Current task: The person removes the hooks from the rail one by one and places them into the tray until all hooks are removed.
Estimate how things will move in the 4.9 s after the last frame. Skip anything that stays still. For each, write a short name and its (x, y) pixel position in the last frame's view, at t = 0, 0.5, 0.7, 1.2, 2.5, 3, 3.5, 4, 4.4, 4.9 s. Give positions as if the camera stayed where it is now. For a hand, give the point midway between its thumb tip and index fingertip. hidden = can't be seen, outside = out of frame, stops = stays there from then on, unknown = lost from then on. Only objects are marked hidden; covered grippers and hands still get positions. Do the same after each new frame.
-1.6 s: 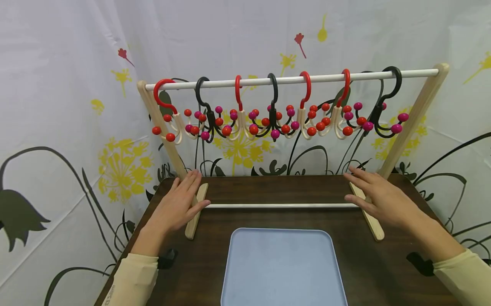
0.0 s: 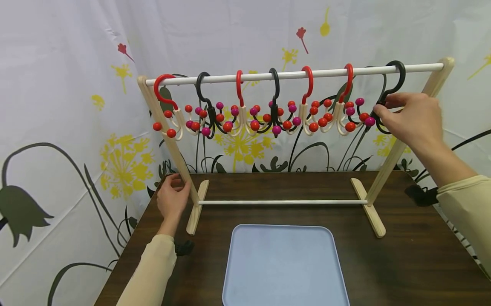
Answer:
black hook with magenta beads: (379, 108) (379, 107) (383, 104) (398, 95) (325, 224) (320, 231) (319, 235) stops
right hand: (369, 104) (370, 103) (373, 100) (387, 93) (312, 223) (307, 231) (305, 234) (306, 234) (321, 220) (354, 135)

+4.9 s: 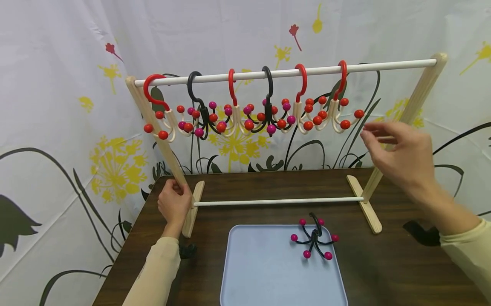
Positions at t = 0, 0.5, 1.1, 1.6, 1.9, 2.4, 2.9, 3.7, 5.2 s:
red and cream hook with red beads: (334, 104) (334, 104) (334, 105) (339, 104) (342, 103) (353, 98) (363, 123) (333, 255) (324, 278)
left hand: (174, 183) (173, 186) (174, 185) (175, 189) (177, 191) stops
right hand: (349, 133) (330, 103) (321, 107) (323, 107) (326, 107) (336, 100) (348, 125) (318, 254) (314, 280)

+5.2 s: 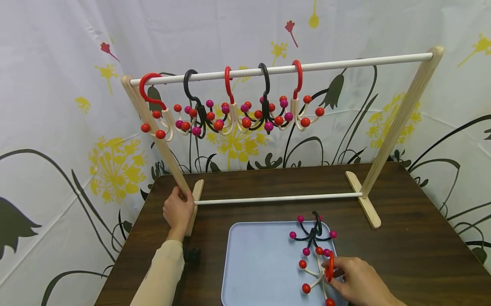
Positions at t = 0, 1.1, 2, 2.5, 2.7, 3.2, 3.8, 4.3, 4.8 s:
red and cream hook with red beads: (295, 104) (295, 104) (295, 103) (295, 103) (296, 103) (300, 95) (312, 95) (323, 130) (297, 203)
right hand: (314, 275) (323, 169) (283, 104) (283, 103) (282, 104) (287, 95) (299, 96) (309, 130) (284, 200)

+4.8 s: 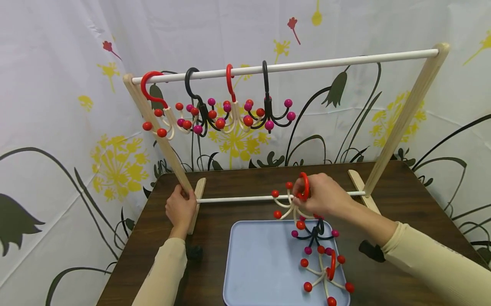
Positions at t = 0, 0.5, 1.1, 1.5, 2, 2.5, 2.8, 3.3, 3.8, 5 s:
red and cream hook with red beads: (298, 201) (288, 220) (284, 225) (286, 229) (289, 232) stops
right hand: (285, 199) (275, 218) (269, 223) (272, 228) (280, 229) (289, 221) (289, 202) (285, 130) (262, 102) (263, 99)

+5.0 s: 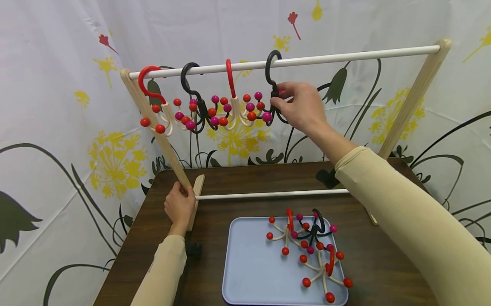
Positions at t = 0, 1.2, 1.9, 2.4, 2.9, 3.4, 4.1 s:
black hook with magenta beads: (275, 96) (333, 89) (302, 212) (285, 279) (291, 278) (296, 278) (299, 272)
right hand: (263, 95) (321, 91) (289, 211) (268, 280) (275, 280) (280, 281) (283, 274)

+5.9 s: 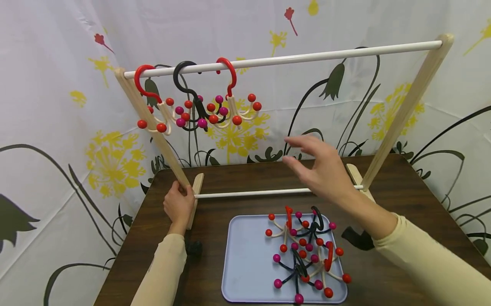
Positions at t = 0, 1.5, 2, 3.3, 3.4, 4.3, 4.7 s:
red and cream hook with red beads: (231, 100) (233, 101) (239, 94) (258, 195) (255, 200) (258, 218) (259, 223)
right hand: (274, 152) (221, 102) (229, 96) (244, 193) (241, 199) (248, 216) (249, 221)

